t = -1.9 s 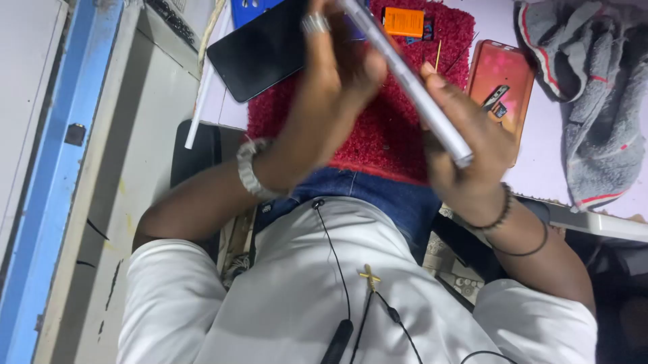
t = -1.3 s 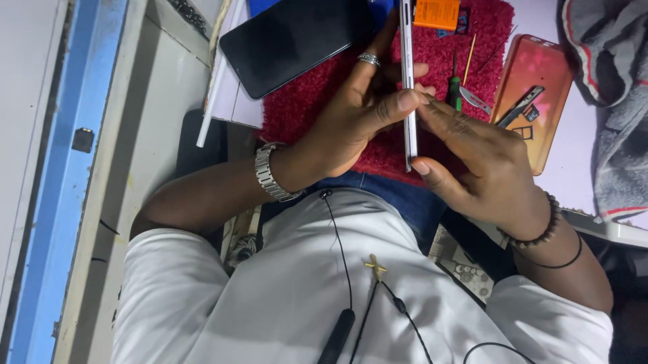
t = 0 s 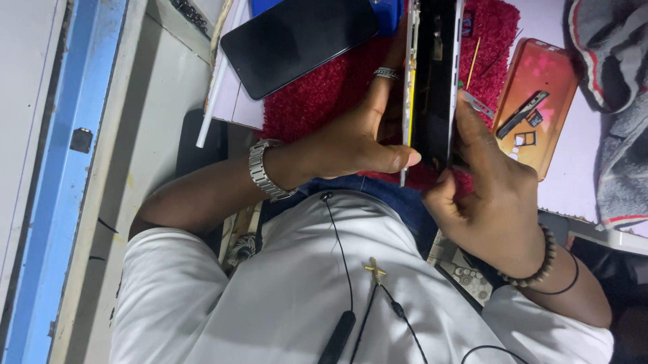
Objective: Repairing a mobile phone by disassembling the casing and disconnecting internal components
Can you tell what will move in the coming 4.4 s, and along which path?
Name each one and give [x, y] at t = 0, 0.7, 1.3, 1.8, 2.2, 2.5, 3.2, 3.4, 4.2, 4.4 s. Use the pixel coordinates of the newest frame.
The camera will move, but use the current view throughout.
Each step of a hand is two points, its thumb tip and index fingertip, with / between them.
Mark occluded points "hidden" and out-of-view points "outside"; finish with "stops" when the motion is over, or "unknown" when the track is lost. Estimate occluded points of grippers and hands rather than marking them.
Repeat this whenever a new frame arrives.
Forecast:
phone body with yellow-edged battery: [410, 89] [395, 81] [402, 86] [407, 92] [407, 91] [407, 93] [407, 92] stops
phone back cover with orange ribbon cable: [446, 86] [467, 80] [499, 85] [515, 97] [522, 99] [522, 100] [516, 98] [514, 96] [508, 93] [506, 94]
small black connector cover: hidden [411, 46] [425, 55] [430, 68] stops
left hand: [414, 156]/[422, 70] [393, 123]/[403, 79] [397, 115]/[413, 78] [400, 116]/[415, 87] [398, 115]/[413, 90] [396, 115]/[410, 91] [398, 113]/[415, 85] [403, 111]/[424, 82] [403, 112]/[421, 75] [401, 113]/[416, 78]
right hand: [454, 176]/[460, 101] [486, 174]/[515, 77] [486, 143]/[569, 57] [520, 126]/[606, 42] [524, 119]/[609, 39] [526, 119]/[605, 42] [523, 117]/[597, 37] [520, 113]/[597, 37] [515, 108]/[595, 37] [513, 109]/[593, 37]

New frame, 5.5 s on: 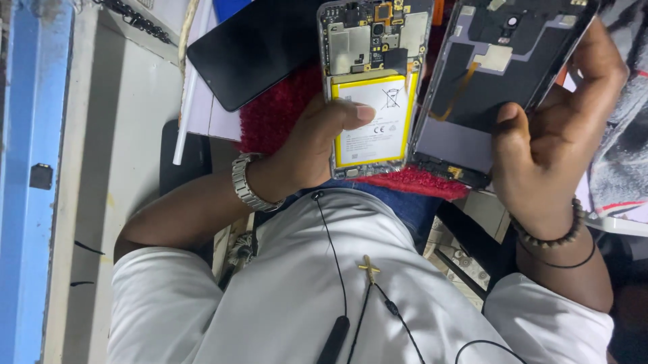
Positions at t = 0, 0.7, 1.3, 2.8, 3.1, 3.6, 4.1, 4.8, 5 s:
phone body with yellow-edged battery: [374, 86] [394, 109] [400, 114] [397, 110] stops
phone back cover with orange ribbon cable: [494, 86] [467, 121] [463, 129] [457, 122] [458, 122] [449, 129] [447, 133] stops
small black connector cover: [396, 59] [424, 95] [426, 99] [426, 96] stops
left hand: [368, 117]/[388, 83] [385, 134]/[408, 121] [392, 136]/[412, 120] [391, 133]/[409, 124] stops
right hand: [518, 103]/[588, 22] [512, 85]/[559, 41] [441, 106]/[453, 98] [412, 121]/[444, 79] [417, 114]/[443, 88] [425, 105]/[429, 97] [424, 105]/[430, 95] [423, 104]/[432, 102] [428, 98]/[435, 104]

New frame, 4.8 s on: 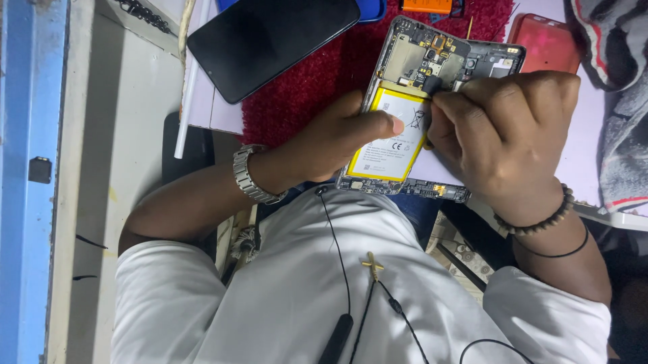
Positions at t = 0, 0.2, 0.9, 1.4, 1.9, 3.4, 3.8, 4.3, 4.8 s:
phone body with yellow-edged battery: [403, 101] [404, 102] [407, 107] [409, 109] [409, 111] [392, 86] [391, 92] [393, 91] [403, 92]
phone back cover with orange ribbon cable: [453, 128] [453, 129] [459, 127] [463, 128] [473, 123] [458, 85] stops
small black connector cover: [432, 86] [434, 87] [448, 90] [453, 90] hidden [460, 80] [458, 80] hidden hidden
left hand: [400, 128]/[417, 116] [400, 130]/[419, 120] [400, 133]/[418, 124] [400, 137]/[422, 119] [402, 139]/[420, 118] [392, 110]/[404, 89] [390, 112]/[402, 91] [391, 114]/[406, 89] [398, 118]/[422, 98]
right hand: [435, 98]/[444, 97] [440, 93]/[447, 99] [456, 95]/[462, 89] [476, 82]/[481, 78] [578, 42]/[573, 39] [481, 82]/[486, 71] [491, 91]/[478, 69] [480, 91]/[489, 65] [464, 88]/[484, 74]

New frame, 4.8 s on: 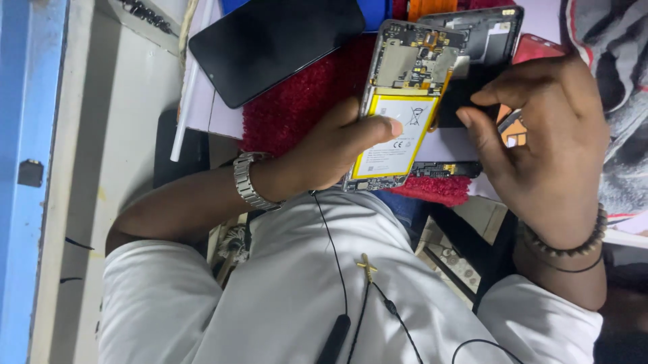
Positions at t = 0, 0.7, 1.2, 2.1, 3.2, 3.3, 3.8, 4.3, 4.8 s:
phone body with yellow-edged battery: [405, 103] [404, 116] [405, 120] [406, 127] [403, 111] [403, 111] [404, 116] stops
left hand: [399, 129]/[422, 109] [405, 143]/[421, 127] [405, 145]/[423, 132] [407, 152]/[424, 151] [402, 131]/[422, 126] [402, 133]/[425, 123] [403, 135]/[420, 120] [406, 137]/[427, 133] [403, 138]/[420, 133]
right hand: [466, 104]/[487, 93] [445, 92]/[461, 82] [435, 94]/[440, 90] [439, 104]/[442, 103] [448, 86]/[453, 80] [441, 90]/[448, 83] [435, 96]/[445, 88] [434, 104]/[449, 105] [438, 103]/[447, 96]

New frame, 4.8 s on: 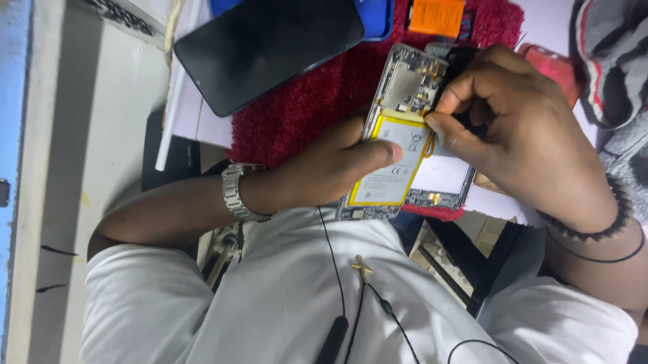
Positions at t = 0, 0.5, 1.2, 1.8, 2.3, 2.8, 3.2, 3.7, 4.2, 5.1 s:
phone back cover with orange ribbon cable: [454, 133] [454, 133] [454, 133] [454, 133] [454, 133] [454, 133] [454, 133] [454, 133] [466, 140] [466, 110]
left hand: [397, 153]/[415, 145] [396, 149]/[419, 140] [399, 157]/[420, 142] [399, 160]/[417, 152] [398, 155]/[408, 152] [402, 162]/[400, 170] [400, 166]/[383, 173] [400, 165]/[411, 168] [393, 163]/[416, 140] [390, 159]/[415, 126]
right hand: [435, 118]/[445, 111] [448, 94]/[452, 89] [431, 115]/[441, 106] [437, 122]/[446, 118] [407, 114]/[423, 108] [408, 120]/[417, 121] [412, 124]/[421, 124] [412, 127]/[423, 129] [535, 49]/[540, 53] [497, 15]/[507, 22]

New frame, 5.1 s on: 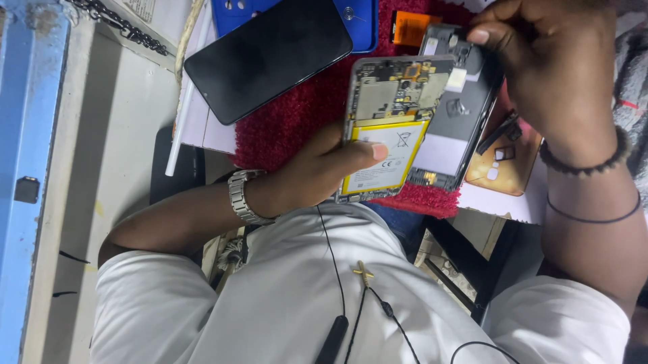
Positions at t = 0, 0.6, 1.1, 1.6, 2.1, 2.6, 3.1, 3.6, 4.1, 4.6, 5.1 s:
phone body with yellow-edged battery: [393, 127] [335, 103] [370, 126] [373, 122] [373, 122] [371, 123] [375, 122] [373, 120] [373, 122] [374, 127] [378, 130]
phone back cover with orange ribbon cable: [453, 109] [434, 106] [421, 130] [407, 130] stops
left hand: [383, 153]/[406, 126] [327, 139]/[383, 79] [361, 113]/[409, 117] [339, 89]/[410, 123] [348, 93]/[406, 130] [349, 97]/[405, 140] [349, 93]/[409, 127] [347, 95]/[404, 133] [349, 93]/[404, 125] [355, 114]/[413, 133] [363, 124]/[413, 136]
right hand: [473, 24]/[481, 30] [462, 15]/[467, 32] [454, 24]/[453, 31] [421, 104]/[421, 57] [407, 110]/[419, 65] [401, 108]/[420, 74] [422, 107]/[418, 64] [408, 113]/[419, 64] [408, 112]/[414, 64] [388, 118]/[413, 70] [388, 117]/[420, 84]

